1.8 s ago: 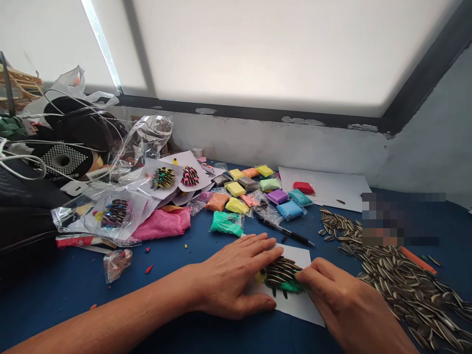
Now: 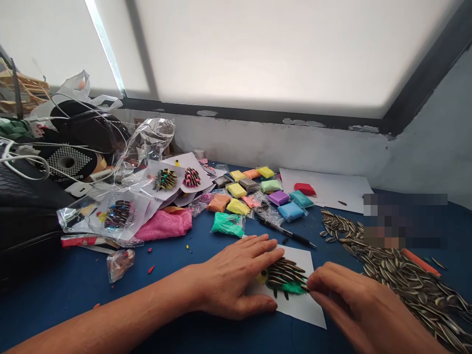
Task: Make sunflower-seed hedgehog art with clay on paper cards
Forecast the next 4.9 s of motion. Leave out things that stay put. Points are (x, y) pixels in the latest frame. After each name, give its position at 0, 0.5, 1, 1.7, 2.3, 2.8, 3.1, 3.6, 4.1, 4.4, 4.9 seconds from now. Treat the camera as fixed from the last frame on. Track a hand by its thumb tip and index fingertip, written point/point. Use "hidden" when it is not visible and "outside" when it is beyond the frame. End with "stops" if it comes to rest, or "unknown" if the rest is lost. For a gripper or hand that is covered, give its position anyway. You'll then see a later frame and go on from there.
striped sunflower seed: hidden hidden hidden hidden hidden hidden hidden hidden (324, 269) (321, 266) (293, 286)
right hand: (313, 287)/(313, 303) (310, 284)/(305, 296) (308, 284)/(302, 294) (324, 266)/(325, 278) (342, 246)/(334, 242) unknown

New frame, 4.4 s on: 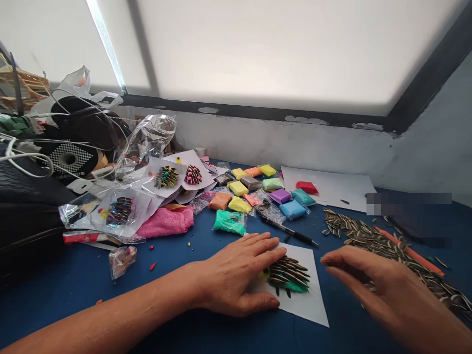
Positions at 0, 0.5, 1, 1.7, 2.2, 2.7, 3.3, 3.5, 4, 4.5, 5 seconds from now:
striped sunflower seed: (324, 265) (295, 283) (292, 285) (290, 283) hidden hidden hidden hidden hidden hidden hidden
striped sunflower seed: hidden hidden hidden hidden hidden (347, 255) (328, 279) (316, 285) (306, 291) (298, 289) (298, 289)
right hand: (327, 263)/(319, 268) (308, 287)/(299, 296) (304, 284)/(297, 297) (307, 284)/(299, 291) (361, 262)/(357, 274) (353, 254)/(354, 265) (325, 277)/(319, 282) (320, 285)/(315, 295) (318, 290)/(317, 305) (309, 287)/(306, 299) (311, 286)/(309, 304)

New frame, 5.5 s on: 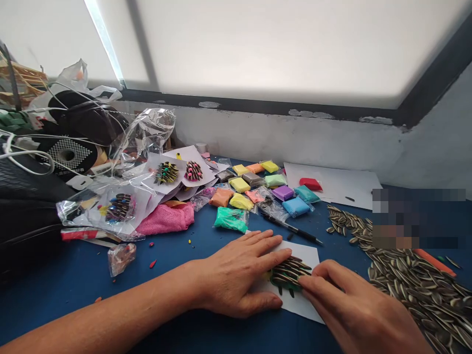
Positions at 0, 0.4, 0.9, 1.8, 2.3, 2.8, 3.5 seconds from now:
left hand: (284, 314)/(293, 253) (284, 315)/(292, 253) (284, 311)/(296, 254) (283, 307)/(288, 244) (275, 303)/(297, 239) (249, 231)/(269, 225) (264, 224)/(276, 230)
right hand: (314, 288)/(307, 297) (324, 291)/(303, 298) (316, 280)/(308, 288) (357, 260)/(351, 268) (383, 256)/(387, 274) (375, 257)/(379, 276) (363, 237)/(350, 235)

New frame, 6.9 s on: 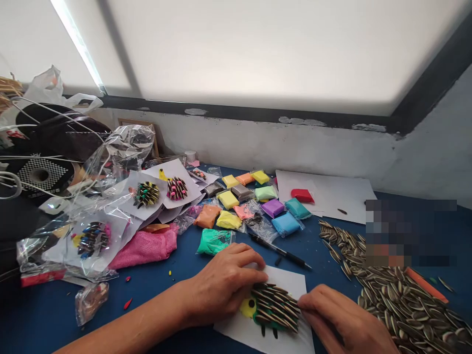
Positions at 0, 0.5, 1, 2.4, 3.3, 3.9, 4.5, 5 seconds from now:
left hand: (249, 280)/(271, 286) (248, 282)/(270, 288) (248, 281)/(270, 287) outside/(282, 271) outside/(282, 270) outside/(283, 273) outside/(286, 274) outside/(286, 274)

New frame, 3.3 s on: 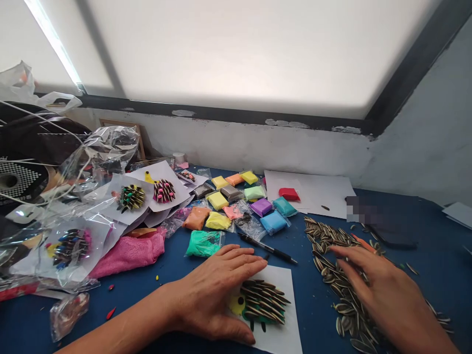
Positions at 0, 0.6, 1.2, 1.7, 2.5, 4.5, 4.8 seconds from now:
striped sunflower seed: hidden hidden (329, 269) (326, 262) (308, 296) (285, 308) (285, 307)
right hand: (338, 255)/(327, 248) (329, 267)/(328, 277) (332, 266)/(328, 271) (325, 262)/(323, 262) (304, 296)/(303, 306) (291, 312)/(287, 324) (290, 310)/(288, 325)

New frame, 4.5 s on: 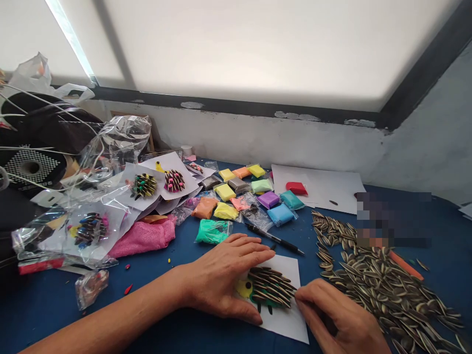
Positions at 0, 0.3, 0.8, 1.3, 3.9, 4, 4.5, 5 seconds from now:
right hand: (298, 298)/(294, 309) (297, 296)/(295, 310) (305, 294)/(302, 304) (340, 266)/(335, 269) unknown

